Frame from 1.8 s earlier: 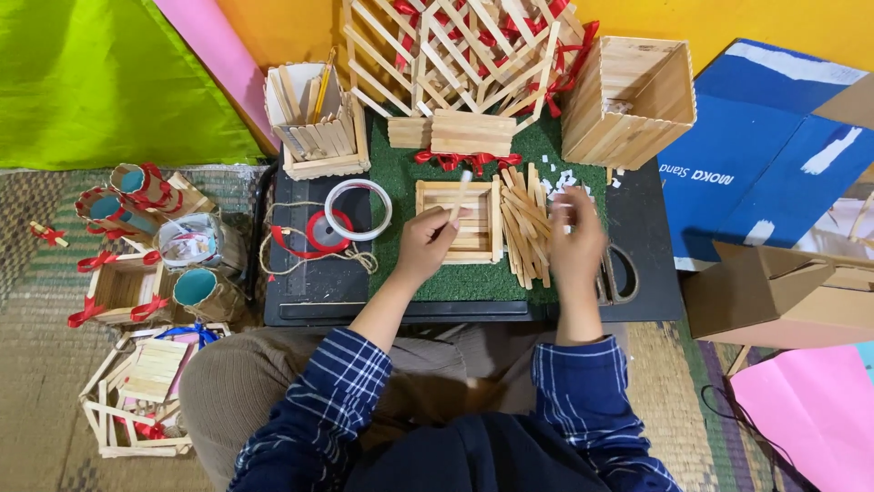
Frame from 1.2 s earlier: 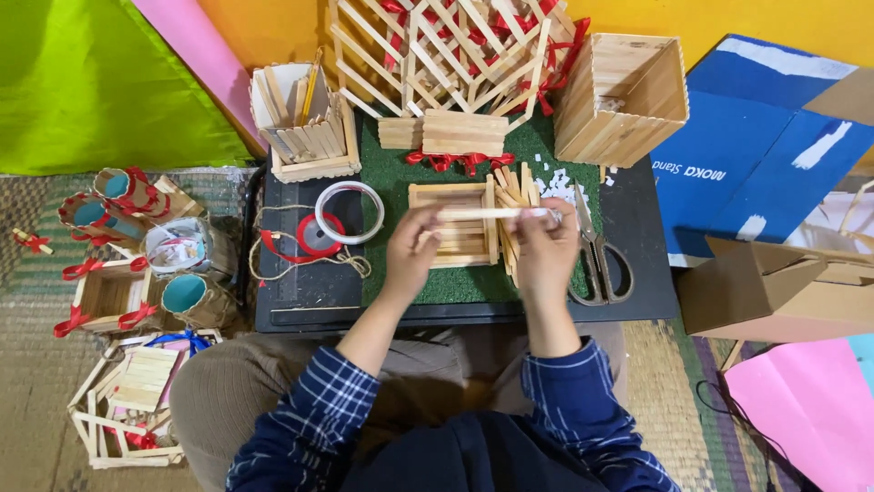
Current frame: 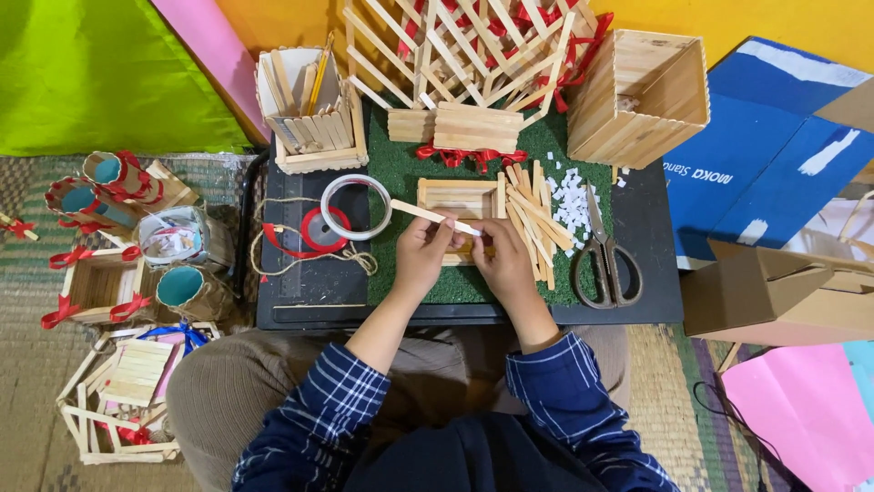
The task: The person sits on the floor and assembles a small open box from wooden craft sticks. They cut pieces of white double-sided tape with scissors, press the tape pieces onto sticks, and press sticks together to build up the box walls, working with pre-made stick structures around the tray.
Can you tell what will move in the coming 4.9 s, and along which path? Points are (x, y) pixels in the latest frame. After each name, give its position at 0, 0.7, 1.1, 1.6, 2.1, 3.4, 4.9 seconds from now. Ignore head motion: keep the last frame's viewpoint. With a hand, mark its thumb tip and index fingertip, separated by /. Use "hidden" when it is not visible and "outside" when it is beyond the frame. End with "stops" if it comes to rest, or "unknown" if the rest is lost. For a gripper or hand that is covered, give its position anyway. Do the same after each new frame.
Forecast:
wooden craft stick: (436, 217) (441, 217) (440, 220) (443, 218) (454, 227) (440, 218) (462, 256)
wooden craft stick: hidden hidden hidden hidden hidden (567, 169) (438, 217)
left hand: (452, 223)/(457, 217) (460, 225)/(461, 218) (458, 225)/(461, 217) (459, 222)/(463, 216) (458, 227)/(466, 210) (452, 226)/(464, 209) (442, 254)/(456, 251)
right hand: (477, 235)/(473, 222) (482, 236)/(477, 227) (478, 234)/(475, 224) (473, 238)/(465, 234) (471, 240)/(463, 237) (478, 238)/(475, 237) (484, 256)/(479, 255)

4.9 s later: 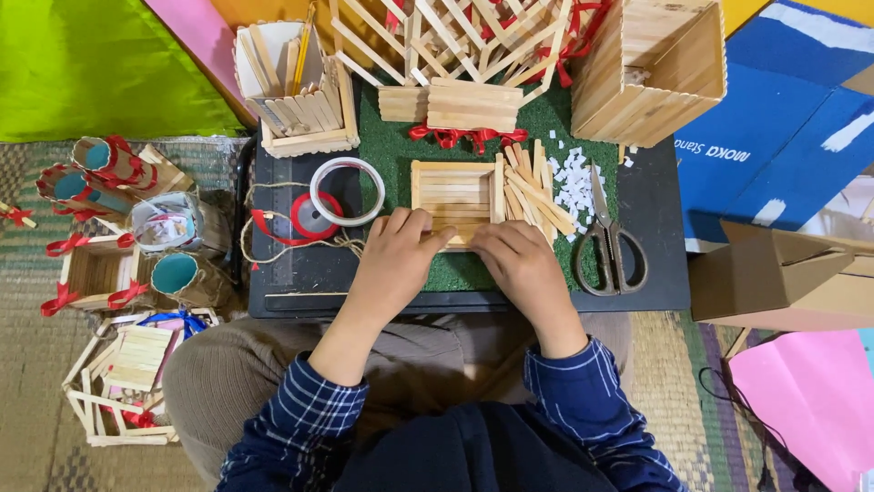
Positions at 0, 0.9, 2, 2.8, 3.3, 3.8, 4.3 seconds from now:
left hand: (433, 239)/(449, 236) (427, 253)/(427, 234) (412, 194)/(410, 184) (411, 199)/(409, 188) stops
right hand: (478, 241)/(472, 241) (572, 211)/(577, 206) (412, 222)/(419, 209) (418, 223)/(416, 208) (418, 224)/(419, 209) (415, 224)/(418, 210) (436, 214)/(431, 202)

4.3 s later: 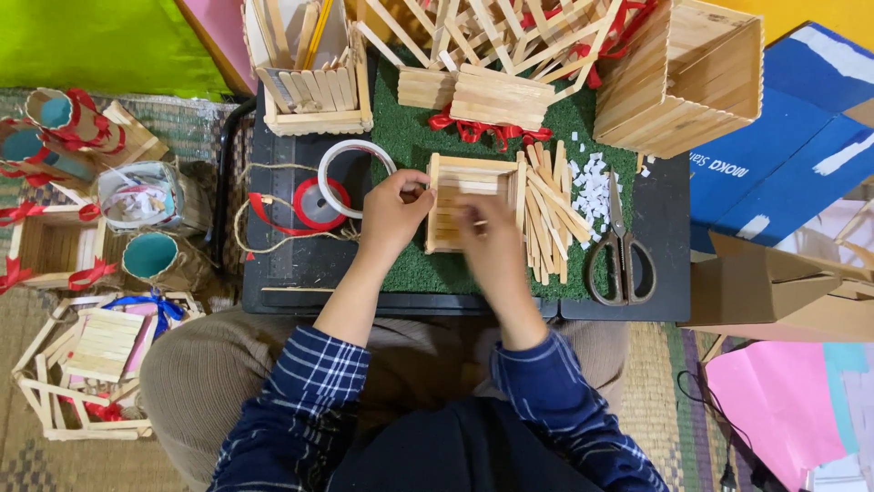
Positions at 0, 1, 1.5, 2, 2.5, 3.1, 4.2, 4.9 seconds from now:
white double-sided tape roll: (356, 178) (356, 178) (356, 177) (368, 165) (475, 231) (490, 248) (456, 225) (462, 216)
scissors: (619, 241) (619, 241) (619, 241) (619, 241) (619, 241) (619, 241) (623, 261) (633, 268)
left hand: (433, 197)/(429, 184) (435, 190)/(444, 184) (403, 207)/(391, 192) (383, 202)/(377, 192) (488, 287)/(484, 267) (489, 278)/(488, 265) (449, 252)/(452, 220) (439, 244)/(453, 224)
right hand: (459, 215)/(455, 201) (579, 205)/(579, 197) (578, 207)/(579, 193) (613, 229)/(607, 212) (527, 278)/(523, 248) (537, 246)/(538, 242) (619, 285)/(645, 285) (606, 303)/(649, 290)

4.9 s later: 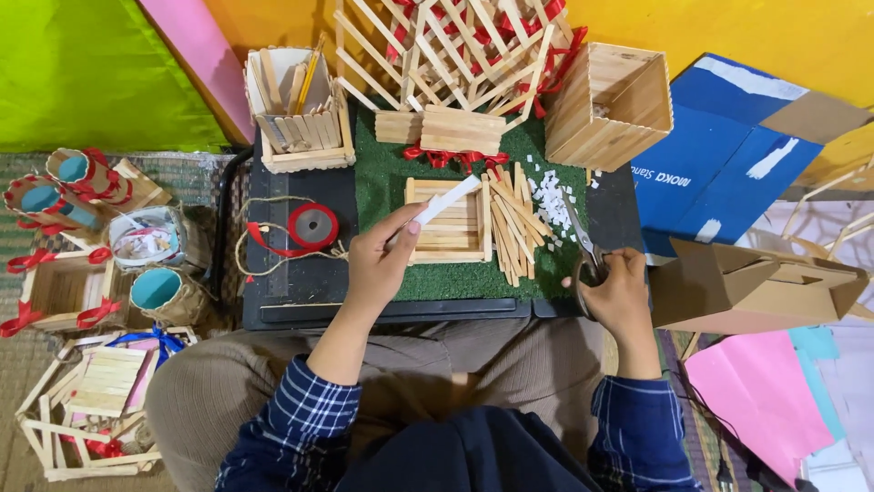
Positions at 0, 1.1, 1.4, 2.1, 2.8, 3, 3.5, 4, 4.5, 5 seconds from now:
white double-sided tape roll: (434, 212) (395, 195) (381, 172) (489, 161) (530, 162) (530, 166) (434, 147) (375, 213) (365, 210) (393, 224)
scissors: (586, 247) (551, 237) (552, 226) (582, 257) (620, 273) (621, 277) (617, 281) (507, 241) (463, 260) (465, 252)
left hand: (415, 224)/(425, 206) (378, 215)/(386, 196) (372, 204)/(373, 177) (545, 217)/(549, 184) (563, 197)/(560, 199) (563, 210)/(555, 209) (446, 179)/(431, 140) (353, 242)/(363, 213) (354, 240)/(353, 230) (376, 247)/(377, 239)
right hand: (567, 278)/(602, 264) (525, 253)/(523, 225) (532, 234)/(540, 236) (558, 291)/(579, 271) (593, 298)/(612, 287) (595, 298)/(615, 289) (588, 317)/(604, 293) (502, 285)/(479, 255) (458, 300)/(455, 261) (468, 290)/(470, 268)

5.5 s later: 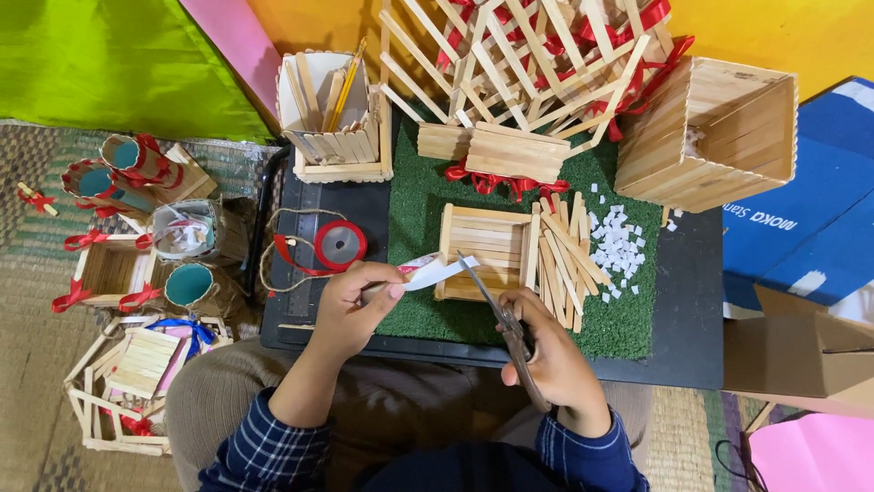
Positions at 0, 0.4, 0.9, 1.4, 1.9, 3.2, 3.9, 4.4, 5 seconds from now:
white double-sided tape roll: (422, 272) (407, 248) (391, 249) (370, 234) (401, 264) (389, 250) (393, 251) (419, 274) (424, 204)
scissors: (503, 317) (520, 313) (484, 323) (493, 317) (508, 327) (475, 327) (500, 323) (508, 332) (537, 283)
left hand: (398, 292)/(401, 283) (388, 282)/(392, 262) (397, 273)/(350, 206) (369, 263)/(365, 218) (398, 305)/(402, 286) (411, 288)/(392, 228) (381, 298)/(380, 255) (412, 316)/(419, 288) (401, 205)/(403, 167)
right hand: (495, 384)/(504, 332) (495, 335)/(523, 320) (472, 373)/(505, 329) (478, 369)/(505, 327) (505, 413)/(508, 339) (473, 394)/(494, 333) (482, 399)/(510, 333) (492, 409)/(517, 345) (510, 339)/(549, 300)

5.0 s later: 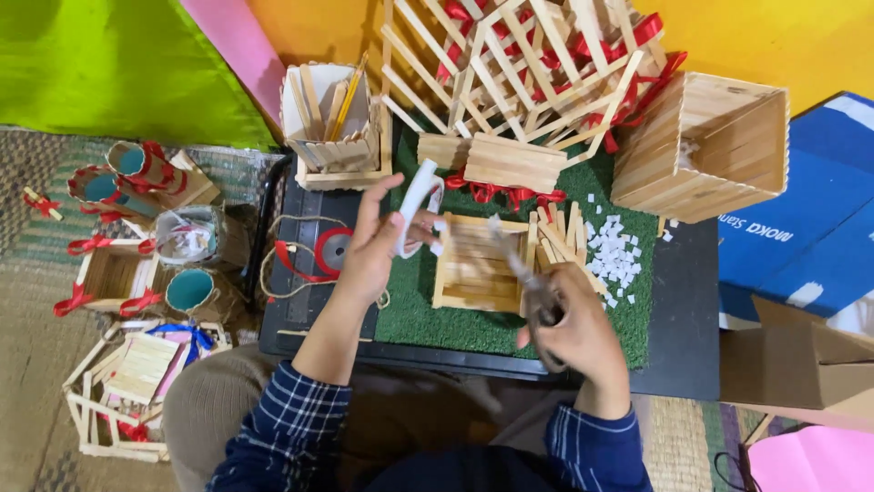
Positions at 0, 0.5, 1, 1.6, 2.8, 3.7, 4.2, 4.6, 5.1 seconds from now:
white double-sided tape roll: (418, 209) (419, 206) (417, 209) (409, 211) (402, 202) (426, 223) (442, 228) (438, 225) (445, 233)
scissors: (531, 287) (498, 299) (494, 302) (493, 310) (531, 290) (515, 302) stops
left hand: (394, 210)/(397, 173) (434, 244)/(401, 177) (436, 256)/(420, 184) (435, 261)/(416, 187) (420, 222)/(395, 196) (423, 248)/(416, 257) (434, 267)/(428, 263) (429, 259)/(429, 257) (437, 271)/(435, 265)
right hand: (504, 343)/(543, 303) (505, 337)/(518, 301) (488, 356)/(518, 311) (482, 370)/(512, 319) (503, 344)/(546, 308) (500, 360)/(516, 315) (491, 365)/(514, 315) stops

